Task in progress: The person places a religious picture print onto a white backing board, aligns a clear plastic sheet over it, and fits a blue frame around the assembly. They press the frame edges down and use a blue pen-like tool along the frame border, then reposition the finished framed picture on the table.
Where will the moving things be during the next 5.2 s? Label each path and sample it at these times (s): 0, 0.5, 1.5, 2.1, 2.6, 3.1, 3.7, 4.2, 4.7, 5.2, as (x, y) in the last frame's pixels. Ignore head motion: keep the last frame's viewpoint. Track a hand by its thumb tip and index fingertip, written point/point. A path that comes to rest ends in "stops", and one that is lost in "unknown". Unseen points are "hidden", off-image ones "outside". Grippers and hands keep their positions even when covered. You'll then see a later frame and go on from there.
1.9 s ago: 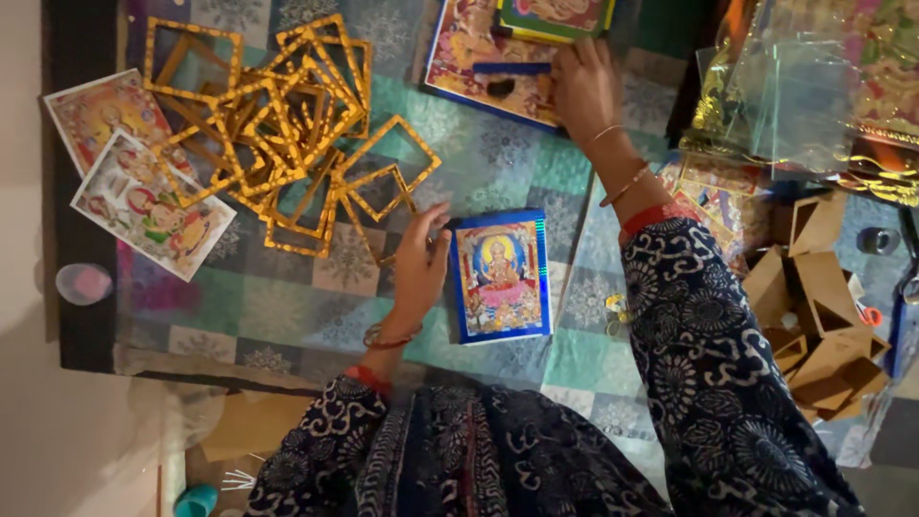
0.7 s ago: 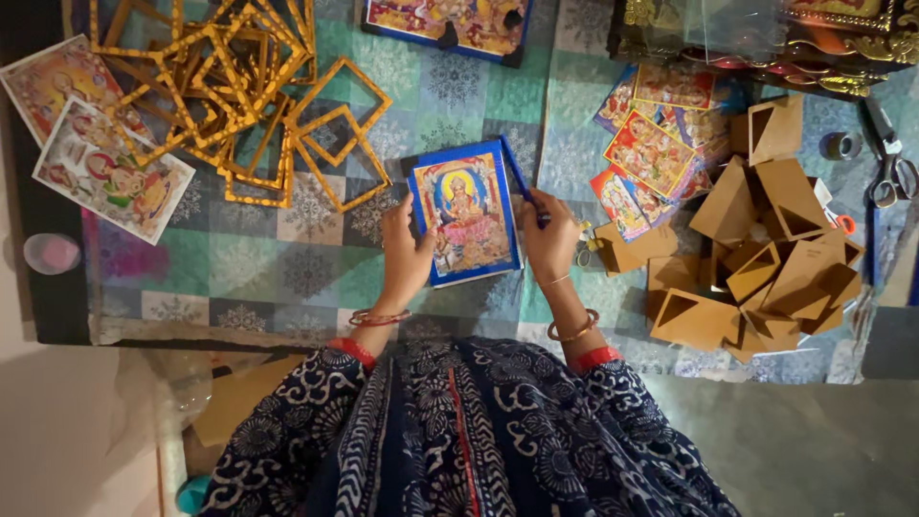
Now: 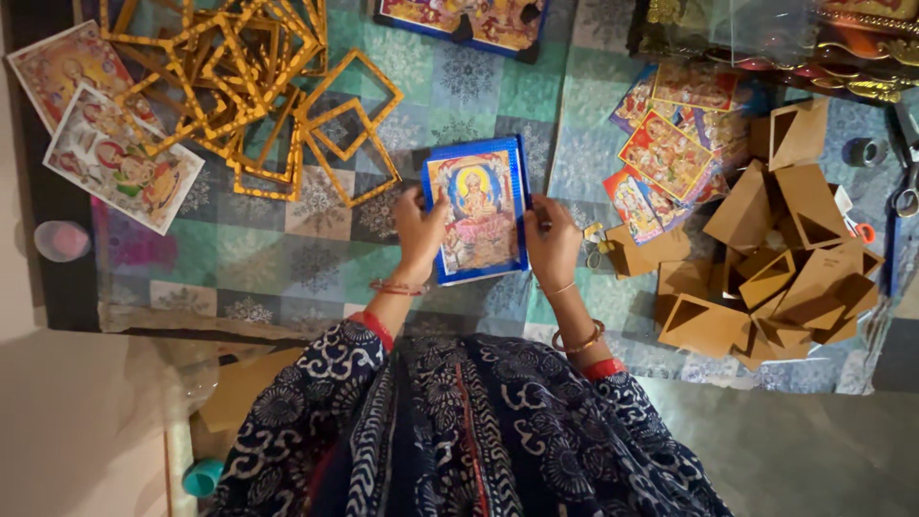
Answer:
blue-framed goddess picture: (477, 211) (475, 213) (474, 223) (474, 225) (476, 224) (471, 233) stops
blue frame edge strip: (526, 184) (543, 184) (537, 188) (541, 195) (533, 208) (520, 217) (521, 223) stops
left hand: (447, 191)/(418, 179) (444, 192)/(400, 162) (443, 204)/(399, 162) (444, 205)/(402, 162) (444, 206)/(404, 161) (439, 214)/(400, 182) (440, 214)/(400, 184) (441, 216)/(403, 185) stops
right hand: (530, 213)/(534, 198) (543, 211)/(548, 192) (524, 208)/(528, 198) (545, 200)/(535, 209) (537, 204)/(526, 215) (522, 214)/(521, 196) (522, 220)/(522, 200) (525, 222)/(525, 201) (525, 222)/(525, 203) (514, 225)/(526, 195)

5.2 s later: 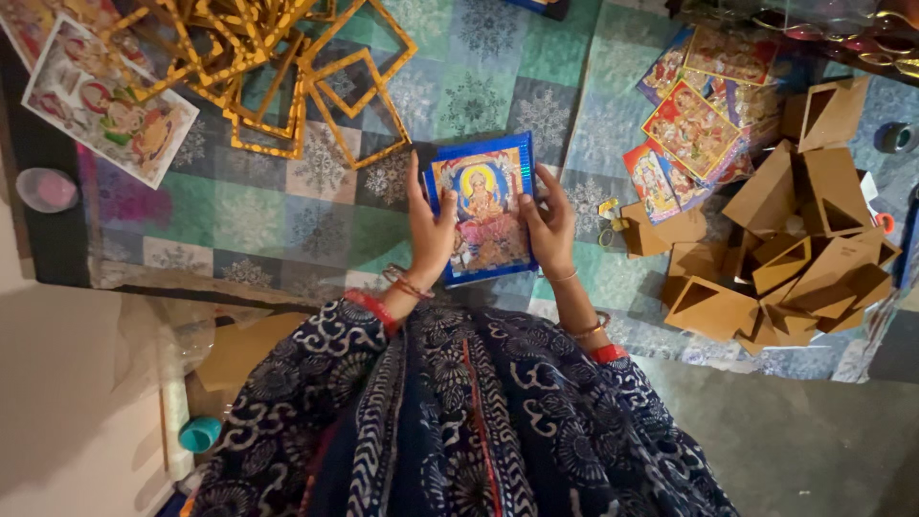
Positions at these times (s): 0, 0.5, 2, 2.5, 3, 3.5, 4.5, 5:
blue-framed goddess picture: (482, 210) (490, 214) (497, 233) (502, 234) (503, 235) (498, 245) (504, 251) (506, 254)
blue frame edge strip: (534, 198) (536, 196) (537, 214) (541, 215) (541, 217) (539, 229) (546, 243) (549, 248)
small black corner piece: outside outside outside (503, 77) (515, 150) (510, 161) (526, 176) (531, 181)
left hand: (453, 189)/(413, 155) (431, 188)/(412, 160) (500, 161)/(508, 148) (505, 164)/(512, 152) (506, 164)/(503, 154) (508, 178)/(501, 177) (522, 189)/(514, 191) (525, 193)/(517, 192)
right hand: (524, 197)/(539, 167) (526, 196)/(532, 165) (529, 30)/(532, 24) (509, 44)/(518, 25) (531, 156)/(528, 144) (522, 164)/(518, 155) (543, 176)/(537, 168) (547, 177)/(541, 175)

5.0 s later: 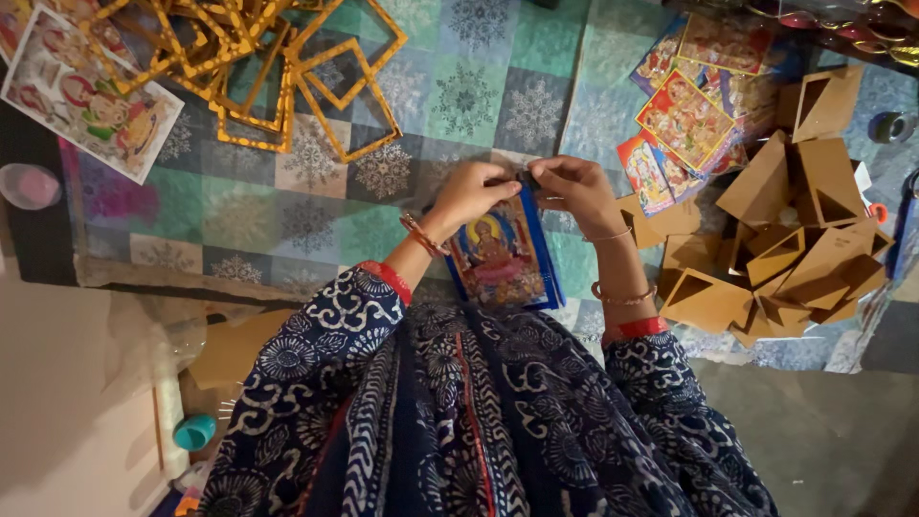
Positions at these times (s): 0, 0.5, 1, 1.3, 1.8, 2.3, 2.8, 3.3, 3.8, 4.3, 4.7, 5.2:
left hand: (519, 188)/(510, 186) (517, 190)/(516, 175) (520, 181)/(515, 181) (521, 182)/(517, 181) (518, 179)/(514, 178) (515, 189)/(516, 182) (518, 185)/(514, 185) (501, 153)/(516, 172) (512, 181)/(515, 179) (515, 186)/(515, 187) (519, 189)/(514, 185) (520, 194)/(523, 172)
right hand: (541, 171)/(534, 169) (535, 172)/(529, 170) (530, 202)/(534, 183) (530, 209)/(539, 193) (531, 200)/(536, 181) (538, 191)/(532, 186) (541, 190)/(532, 181) (548, 182)/(542, 174) (550, 179)/(538, 170) (539, 195)/(544, 167) (542, 189)/(539, 172) (538, 189)/(541, 176)

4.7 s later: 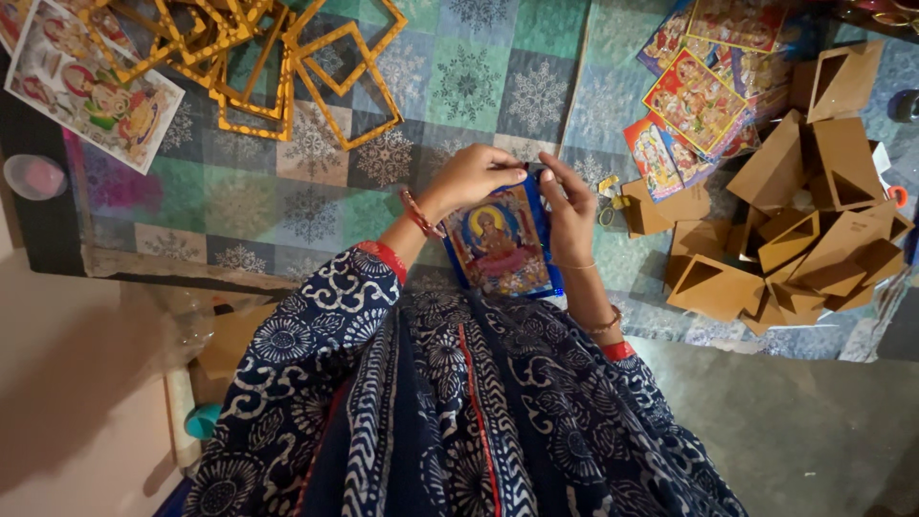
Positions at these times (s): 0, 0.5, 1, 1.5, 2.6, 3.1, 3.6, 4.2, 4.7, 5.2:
blue-framed goddess picture: (498, 241) (499, 242) (503, 246) (504, 247) (505, 153) (551, 118) (547, 126) (550, 120) stops
blue frame edge strip: (546, 236) (546, 237) (550, 245) (552, 246) (558, 138) (589, 120) (581, 127) (584, 119) stops
small black corner piece: (536, 168) (531, 170) (537, 182) (538, 182) (526, 61) (493, 84) (489, 95) (497, 91) (495, 82) (490, 82)
left hand: (523, 176)/(519, 172) (524, 180)/(527, 158) (528, 183)/(536, 171) (529, 182)/(531, 178) (513, 77)/(507, 71) (488, 101)/(492, 81) (489, 103)/(493, 82) (491, 94)/(502, 76) (491, 85)/(501, 67) (488, 84)/(500, 68)
right hand: (546, 175)/(543, 158) (542, 176)/(546, 162) (555, 182)/(549, 179) (551, 184)/(547, 178) (537, 93)/(539, 79) (517, 103)/(519, 83) (510, 112)/(518, 94) (515, 102)/(519, 85) stops

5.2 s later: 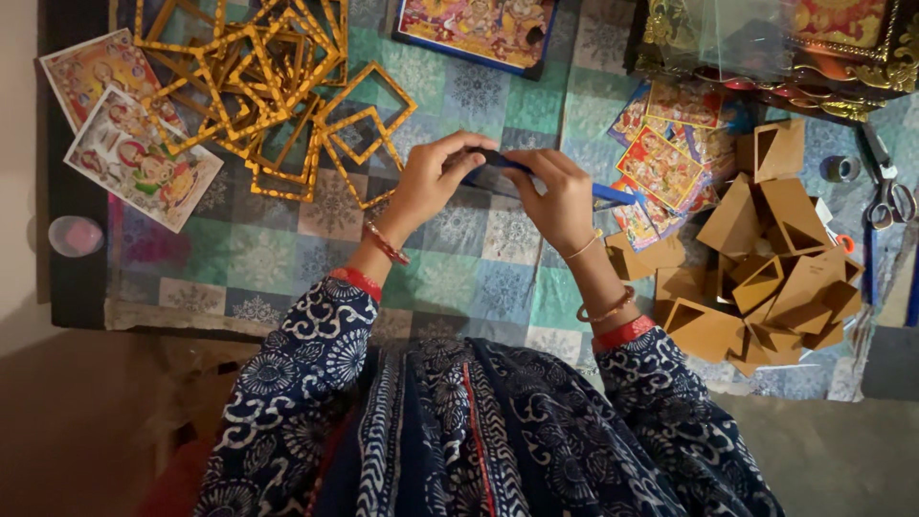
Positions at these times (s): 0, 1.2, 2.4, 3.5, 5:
blue-framed goddess picture: (538, 182) (549, 182) (551, 182) (553, 183) (516, 187)
small black corner piece: (485, 155) (492, 156) (502, 160) (510, 160) (538, 103)
left hand: (483, 157)/(493, 144) (484, 158)/(493, 143) (495, 162)/(505, 152) (494, 165)/(504, 154) (515, 132)/(512, 108)
right hand: (508, 170)/(511, 154) (515, 173)/(516, 157) (516, 171)/(519, 155) (519, 168)/(522, 157) (547, 123)/(548, 92)

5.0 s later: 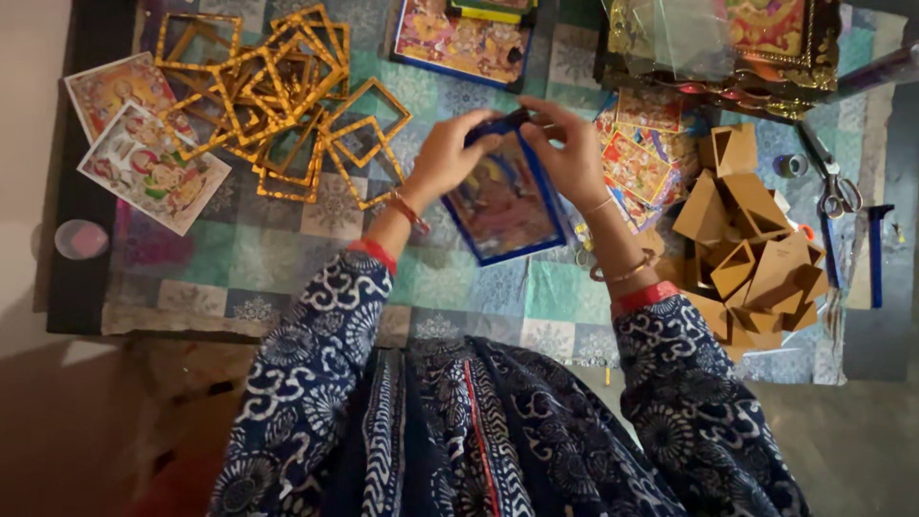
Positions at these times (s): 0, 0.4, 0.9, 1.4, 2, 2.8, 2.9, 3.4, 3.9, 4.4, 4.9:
blue-framed goddess picture: (503, 194) (472, 217) (473, 255) (477, 263) (470, 290) stops
blue frame edge strip: (543, 184) (511, 206) (510, 238) (514, 246) (511, 279) stops
small black corner piece: (518, 116) (493, 145) (479, 184) (477, 189) (489, 212) (479, 213) stops
left hand: (499, 143)/(495, 123) (479, 159)/(485, 130) (469, 195)/(478, 173) (471, 203)/(475, 181) (503, 246)/(475, 219) (494, 248)/(471, 213) (494, 248)/(474, 216) (495, 242)/(471, 218) (497, 241)/(464, 213) (496, 244)/(466, 214) (499, 242)/(479, 216)
right hand: (528, 134)/(526, 107) (506, 170)/(505, 154) (490, 196)/(491, 184) (493, 188)/(487, 179) (500, 208)/(493, 201) (497, 221)/(495, 208) (494, 216)/(491, 210) (491, 213)/(485, 211) stops

